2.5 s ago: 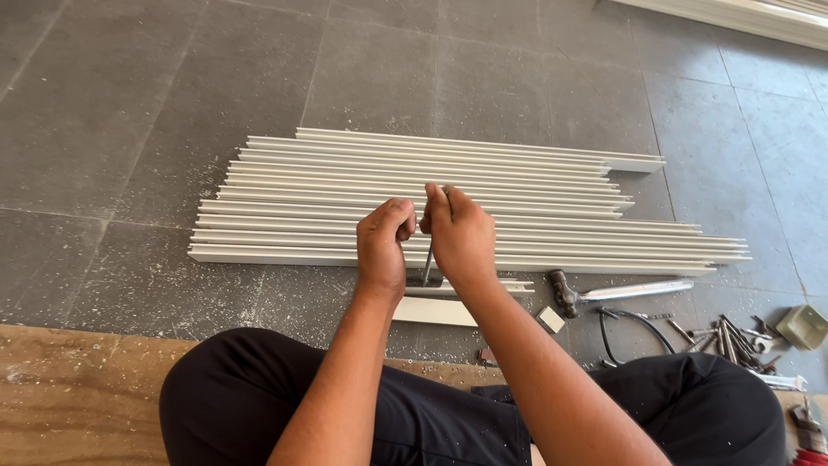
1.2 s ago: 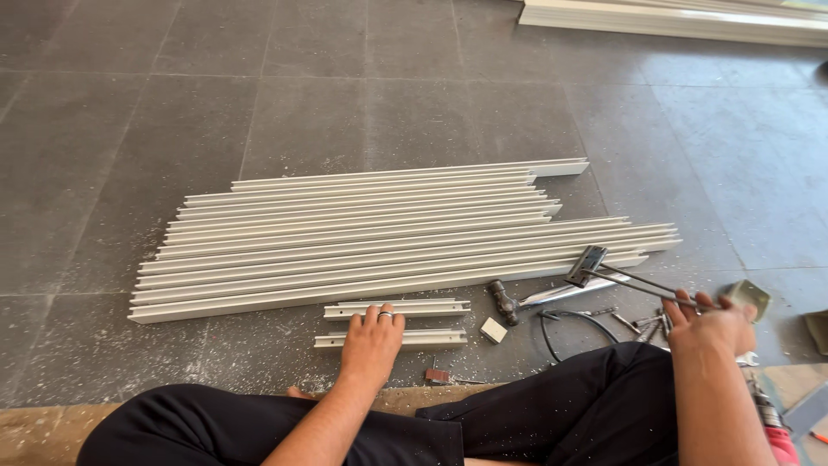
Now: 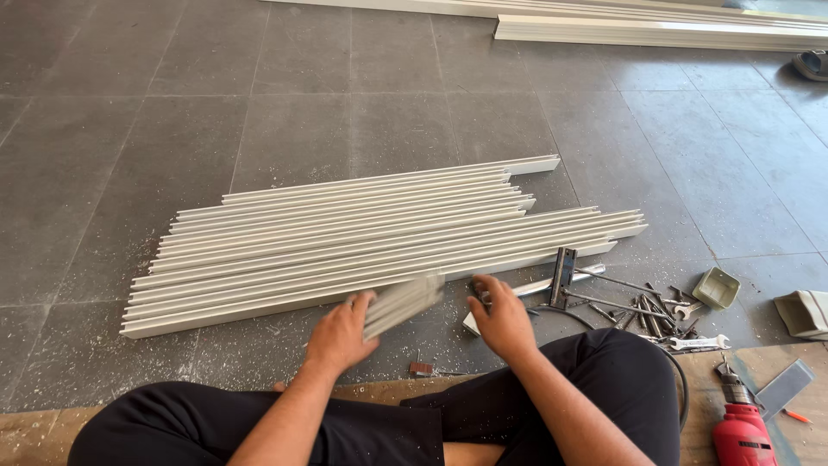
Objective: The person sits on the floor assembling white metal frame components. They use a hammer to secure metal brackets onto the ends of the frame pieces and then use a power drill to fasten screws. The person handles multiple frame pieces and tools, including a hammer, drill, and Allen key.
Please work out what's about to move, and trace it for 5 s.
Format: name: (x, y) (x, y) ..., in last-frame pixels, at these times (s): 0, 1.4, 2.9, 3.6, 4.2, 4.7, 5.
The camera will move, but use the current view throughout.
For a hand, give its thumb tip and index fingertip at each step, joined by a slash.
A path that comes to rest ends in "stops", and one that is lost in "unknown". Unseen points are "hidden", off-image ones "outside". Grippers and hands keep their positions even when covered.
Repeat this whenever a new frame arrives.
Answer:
pair of short white metal channels: (395, 307) (320, 226) hidden hidden hidden hidden hidden
hammer with shiny metal handle: (533, 287) (533, 287) (544, 280) (548, 272) stops
bunch of long white metal channels: (369, 251) (369, 251) (369, 251) (351, 252) (366, 238) (300, 265) (268, 266)
single long white metal channel: (393, 176) (393, 176) (393, 176) (393, 176) (384, 167) (301, 188) (273, 180)
left hand: (376, 341)/(372, 300) (315, 278)/(284, 235) (186, 319)/(138, 293) (388, 307)/(379, 248) (398, 294)/(393, 242) (299, 323)/(296, 273) (253, 337)/(242, 281)
right hand: (470, 299)/(477, 276) (383, 242)/(406, 207) (480, 300)/(493, 287) (471, 247)/(484, 242) (368, 192)/(383, 173) (284, 212)/(299, 188) (397, 217)/(398, 185)

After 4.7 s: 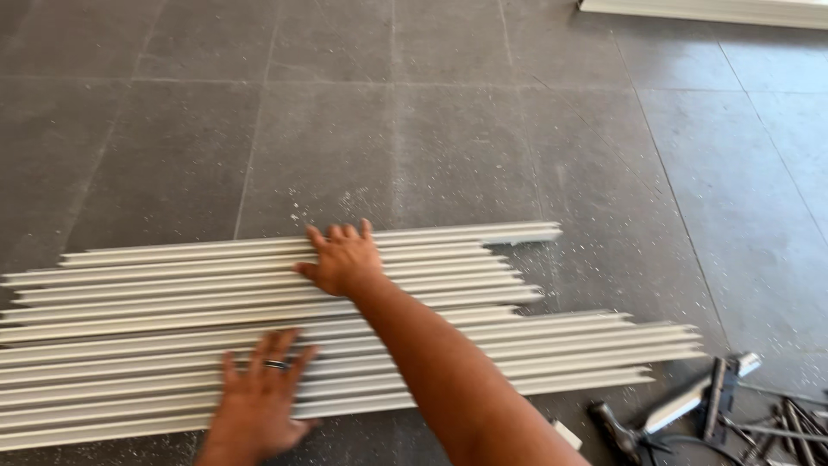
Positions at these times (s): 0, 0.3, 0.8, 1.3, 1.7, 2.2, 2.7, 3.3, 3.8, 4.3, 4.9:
bunch of long white metal channels: (310, 339) (270, 357) (242, 361) (220, 363) (223, 360) (231, 345) (241, 325) (231, 325) (203, 342) (182, 351) (184, 352)
single long white metal channel: (314, 239) (278, 245) (278, 245) (278, 245) (283, 231) (236, 242) (228, 243) (218, 241) (182, 249) stops
left hand: (312, 425)/(306, 347) (250, 446)/(233, 360) (282, 398)/(247, 338) (326, 387)/(303, 334) (316, 346)/(295, 325) (325, 231)/(309, 206) (299, 239)/(289, 225) (302, 244)/(288, 226) (299, 252)/(273, 222) (312, 330)/(283, 296) (317, 350)/(286, 317)
right hand: (289, 267)/(308, 225) (447, 287)/(448, 239) (585, 305)/(561, 295) (517, 319)/(503, 299) (493, 225)/(495, 198) (451, 212)/(447, 202) (504, 199)/(483, 198) (470, 238)/(467, 221) (512, 271)/(503, 248) (493, 318)/(485, 293) (481, 328)/(478, 301)

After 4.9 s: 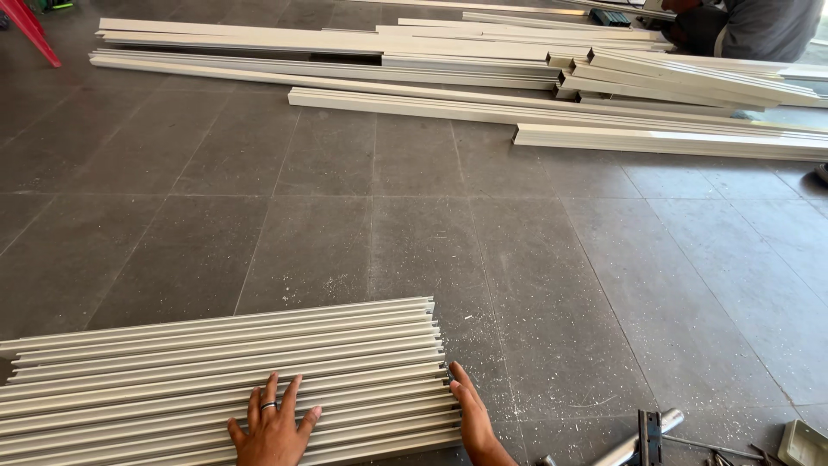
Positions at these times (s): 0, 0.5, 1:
bunch of long white metal channels: (213, 395) (202, 411) (202, 411)
left hand: (318, 404)/(294, 376) (343, 439)/(325, 398) outside
right hand: (455, 380)/(455, 362) (496, 409)/(491, 390) outside

